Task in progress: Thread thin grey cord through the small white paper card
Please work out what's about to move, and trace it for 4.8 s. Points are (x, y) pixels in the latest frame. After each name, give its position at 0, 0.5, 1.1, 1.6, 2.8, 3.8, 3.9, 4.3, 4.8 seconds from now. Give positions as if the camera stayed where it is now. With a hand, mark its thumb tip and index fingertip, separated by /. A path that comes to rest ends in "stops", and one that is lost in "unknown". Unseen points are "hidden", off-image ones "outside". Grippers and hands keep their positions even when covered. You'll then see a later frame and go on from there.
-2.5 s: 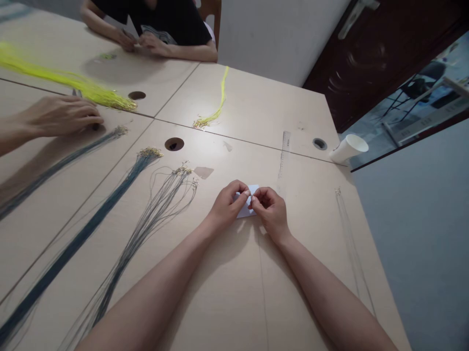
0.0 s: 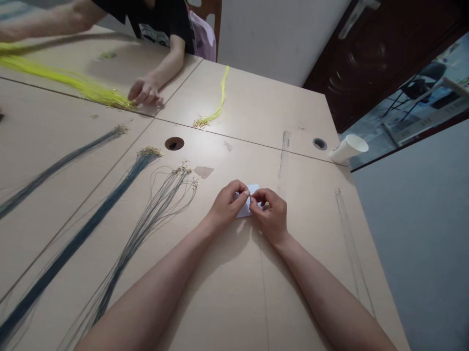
thin grey cord: (262, 273) (262, 273) (262, 273) (261, 273) (269, 280) (270, 283) stops

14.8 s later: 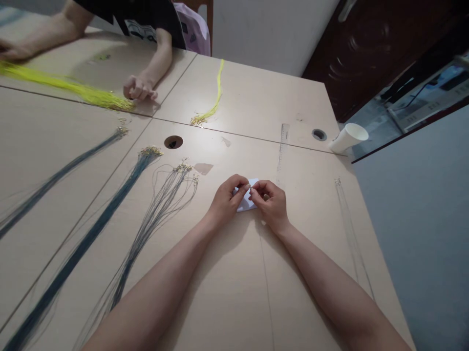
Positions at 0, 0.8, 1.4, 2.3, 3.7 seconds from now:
thin grey cord: (265, 271) (266, 271) (265, 271) (269, 271) (259, 293)
left hand: (249, 187)/(248, 192) (249, 187)/(249, 191) (248, 185)/(247, 189) (249, 183)/(247, 187) (243, 184)/(240, 184)
right hand: (253, 192)/(252, 192) (253, 192)/(253, 191) (252, 191)/(252, 189) (254, 187)/(252, 187) (267, 246)/(264, 243)

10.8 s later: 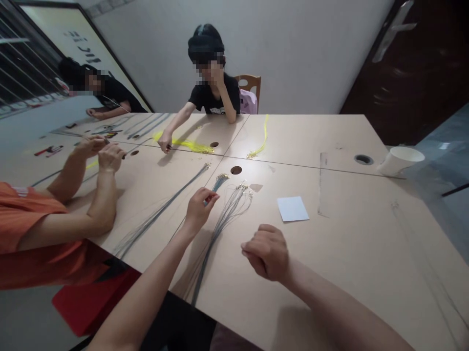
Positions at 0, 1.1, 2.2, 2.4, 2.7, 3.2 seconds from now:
thin grey cord: (183, 249) (219, 235) (227, 223) (229, 224) stops
left hand: (219, 197)/(218, 200) (251, 196)/(250, 196) (231, 219)/(235, 212) (227, 223)/(230, 215) (223, 227)/(226, 219) (219, 228)/(222, 221)
right hand: (249, 252)/(246, 257) (248, 221)/(246, 221) (256, 195)/(253, 195) (255, 196)/(254, 197) (257, 197)/(256, 199) (257, 194)/(255, 196)

